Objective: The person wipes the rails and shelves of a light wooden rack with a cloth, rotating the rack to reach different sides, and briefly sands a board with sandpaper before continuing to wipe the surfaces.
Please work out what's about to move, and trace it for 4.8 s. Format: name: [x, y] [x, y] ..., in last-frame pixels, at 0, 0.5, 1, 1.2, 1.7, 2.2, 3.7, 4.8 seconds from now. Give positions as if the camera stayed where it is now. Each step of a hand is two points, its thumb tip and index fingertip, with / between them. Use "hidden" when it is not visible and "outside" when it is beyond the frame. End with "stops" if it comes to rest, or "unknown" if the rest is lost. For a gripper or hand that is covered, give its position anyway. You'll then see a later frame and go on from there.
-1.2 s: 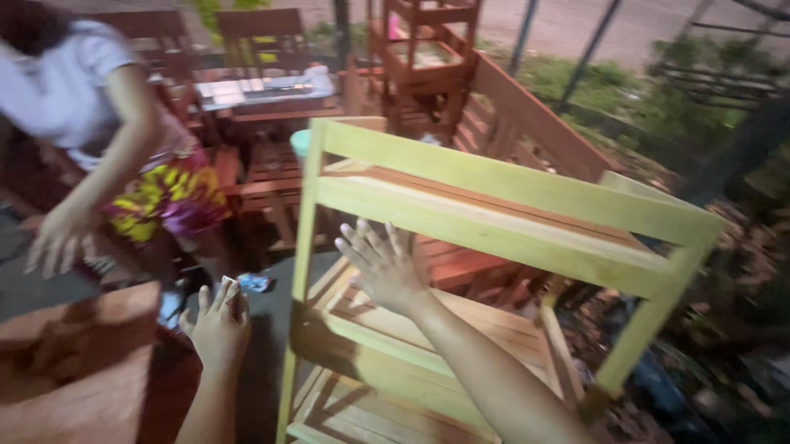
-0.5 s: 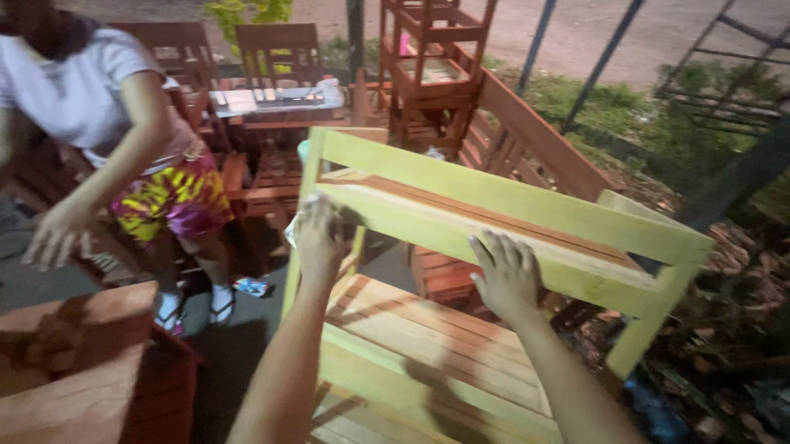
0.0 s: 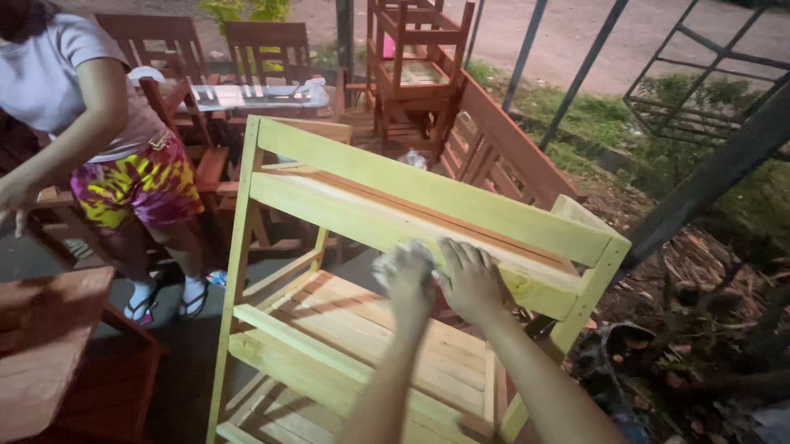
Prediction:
light wooden rack: [389, 308] [388, 303] [400, 306] [392, 307] [414, 319] [448, 326] [467, 331] [434, 326]
white cloth: [397, 264] [339, 229] [317, 230] [427, 286] [417, 276] [387, 262] [404, 269] [481, 309]
left hand: [426, 265]/[416, 239] [372, 224]/[351, 198] [337, 214]/[317, 211] [448, 271]/[425, 258] [442, 263]/[414, 241] [416, 249]/[392, 233] [433, 271]/[427, 247] [514, 322]/[513, 305]
right hand: [439, 272]/[444, 240] [443, 248]/[435, 237] [440, 261]/[427, 247] [441, 256]/[421, 248] [479, 249]/[448, 240] [540, 252]/[498, 235] [554, 274]/[546, 259] [521, 277]/[533, 268]

